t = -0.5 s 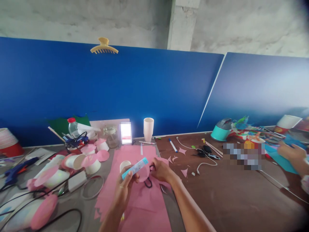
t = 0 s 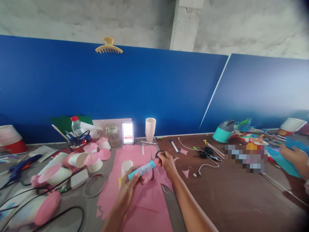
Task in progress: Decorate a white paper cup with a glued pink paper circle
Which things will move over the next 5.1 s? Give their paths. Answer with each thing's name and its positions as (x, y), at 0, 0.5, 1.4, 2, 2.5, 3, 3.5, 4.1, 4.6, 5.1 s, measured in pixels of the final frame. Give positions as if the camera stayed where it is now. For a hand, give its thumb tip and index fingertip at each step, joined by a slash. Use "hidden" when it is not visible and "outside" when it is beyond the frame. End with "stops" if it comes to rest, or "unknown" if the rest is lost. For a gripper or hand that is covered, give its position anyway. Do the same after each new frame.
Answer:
blue and white glue stick: (144, 169) (140, 167) (142, 168) (146, 165) (147, 171) (147, 174) (164, 157) (155, 158) (155, 161) (148, 171)
blue glue stick cap: (131, 175) (129, 174) (131, 175) (139, 176) (137, 175) (135, 175) (133, 174) (138, 187) (137, 183) (135, 180)
black-handled scissors: (154, 164) (156, 158) (155, 156) stops
right hand: (159, 153)/(159, 156) (163, 151)/(164, 154) (150, 156)/(148, 164) (149, 157)/(149, 161) (142, 161)/(143, 172) (146, 160)/(144, 167) (168, 145)/(161, 152) (157, 151)/(155, 157) (154, 155)/(155, 161) (151, 168)/(147, 167)

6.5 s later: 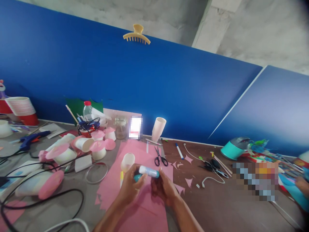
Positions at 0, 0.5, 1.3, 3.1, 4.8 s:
blue and white glue stick: (149, 171) (148, 172) (148, 173) (156, 176) (161, 174)
blue glue stick cap: (138, 177) (137, 177) (138, 178) (140, 188) (142, 188)
left hand: (144, 173)/(143, 173) (145, 173)/(143, 173) (146, 174)/(144, 174) (144, 186)/(147, 176) (144, 189)/(148, 168)
right hand: (158, 168)/(153, 180) (155, 168)/(151, 182) (155, 169)/(152, 182) (152, 175)/(152, 177) (160, 171)/(160, 175)

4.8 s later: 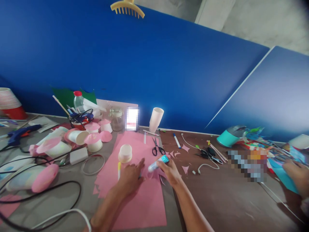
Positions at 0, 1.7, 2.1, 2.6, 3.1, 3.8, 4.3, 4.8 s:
blue and white glue stick: (158, 164) (158, 161) (163, 159) (162, 161) (156, 167) (157, 167) (156, 163) (155, 166)
right hand: (157, 161)/(157, 164) (157, 160)/(156, 162) (162, 156)/(160, 160) (161, 157)/(161, 163) (153, 164)/(156, 170) (154, 165)/(158, 170) (153, 161)/(152, 164) (153, 166)/(154, 170)

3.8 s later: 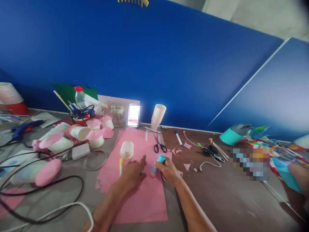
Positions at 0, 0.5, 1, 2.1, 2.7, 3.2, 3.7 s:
blue and white glue stick: (158, 164) (157, 160) (157, 163) (161, 158) (165, 155) (158, 159) (162, 156)
right hand: (156, 161)/(159, 167) (154, 158)/(153, 161) (154, 163)/(156, 167) (160, 155)/(161, 160) (162, 153)/(160, 155) (157, 157)/(156, 160) (160, 154)/(159, 157)

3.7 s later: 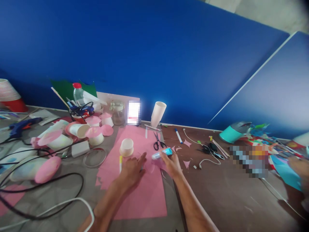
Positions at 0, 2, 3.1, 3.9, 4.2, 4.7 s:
blue and white glue stick: (162, 153) (164, 155) (159, 155) (147, 156) (144, 156) (142, 155)
blue glue stick cap: (141, 170) hidden (141, 164) (141, 163) (141, 164) (139, 164)
right hand: (160, 152)/(159, 154) (164, 150)/(163, 154) (166, 150)/(157, 152) (158, 153)/(150, 155) (154, 154)/(148, 160) (147, 162)/(147, 160)

